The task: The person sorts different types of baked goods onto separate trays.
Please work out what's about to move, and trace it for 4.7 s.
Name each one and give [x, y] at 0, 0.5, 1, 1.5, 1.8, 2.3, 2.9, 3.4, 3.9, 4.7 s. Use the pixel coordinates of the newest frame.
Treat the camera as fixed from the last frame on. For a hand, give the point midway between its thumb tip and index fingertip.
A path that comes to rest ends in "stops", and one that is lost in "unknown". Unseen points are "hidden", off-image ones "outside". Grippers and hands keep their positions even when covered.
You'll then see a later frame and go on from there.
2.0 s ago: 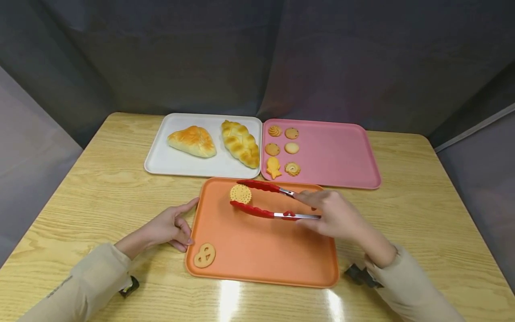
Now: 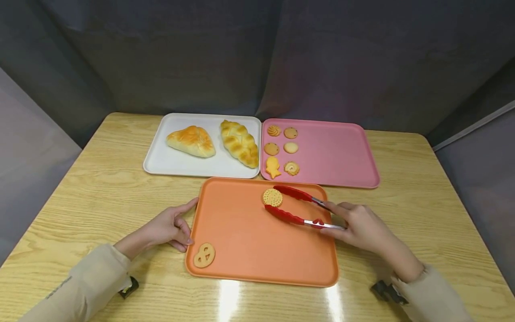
red-tipped metal tongs: [309, 223] [309, 221] [316, 213] [328, 199] [333, 187] [335, 176] [337, 163] [334, 154] [329, 152] [334, 151]
round dotted cracker: [273, 198] [273, 197] [279, 187] [292, 171] [298, 160] [305, 149] [309, 137] stops
right hand: [327, 217] [327, 217] [335, 210] [347, 196] [352, 188] [356, 177] [357, 164] [354, 155] [347, 153] [353, 153]

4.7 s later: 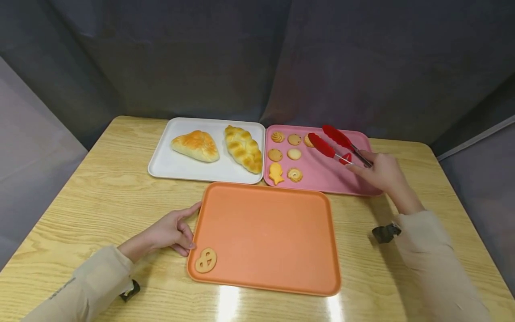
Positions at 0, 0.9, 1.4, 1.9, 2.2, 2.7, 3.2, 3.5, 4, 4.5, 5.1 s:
red-tipped metal tongs: [338, 157] [333, 180] [326, 205] [323, 220] [318, 229] [308, 241] [293, 253] [284, 261] [271, 268] [258, 266] [253, 266]
right hand: [357, 160] [355, 181] [351, 197] [346, 208] [340, 214] [330, 223] [315, 233] [305, 238] [290, 243] [277, 244] [271, 248]

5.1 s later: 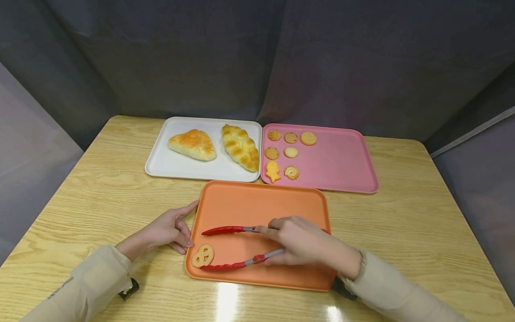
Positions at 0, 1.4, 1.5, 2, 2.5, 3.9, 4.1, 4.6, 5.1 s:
red-tipped metal tongs: [250, 262] [254, 255] [255, 254] [267, 241] [285, 225] [327, 185] [332, 180] [336, 172] [332, 170]
pretzel-shaped cookie: [203, 256] [214, 248] [214, 246] [226, 229] [246, 208] [296, 162] [303, 157] [312, 152] [311, 152]
right hand: [268, 244] [270, 244] [271, 243] [285, 232] [304, 218] [346, 186] [351, 182] [356, 173] [350, 171]

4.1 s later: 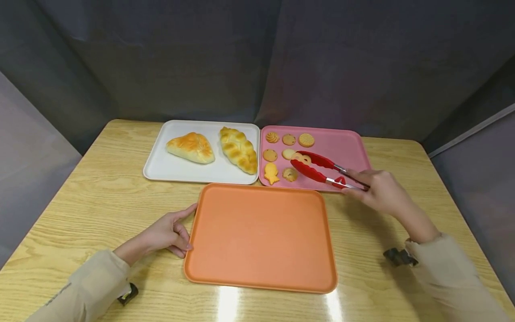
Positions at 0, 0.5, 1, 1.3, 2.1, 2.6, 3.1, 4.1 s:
red-tipped metal tongs: [330, 181] [334, 173] [331, 171] [329, 173] [348, 187] [362, 207] [377, 227] [382, 262]
pretzel-shaped cookie: [301, 158] [310, 153] [309, 154] stops
right hand: [349, 183] [354, 174] [348, 172] [348, 173] [369, 189] [382, 210] [399, 231] [404, 257]

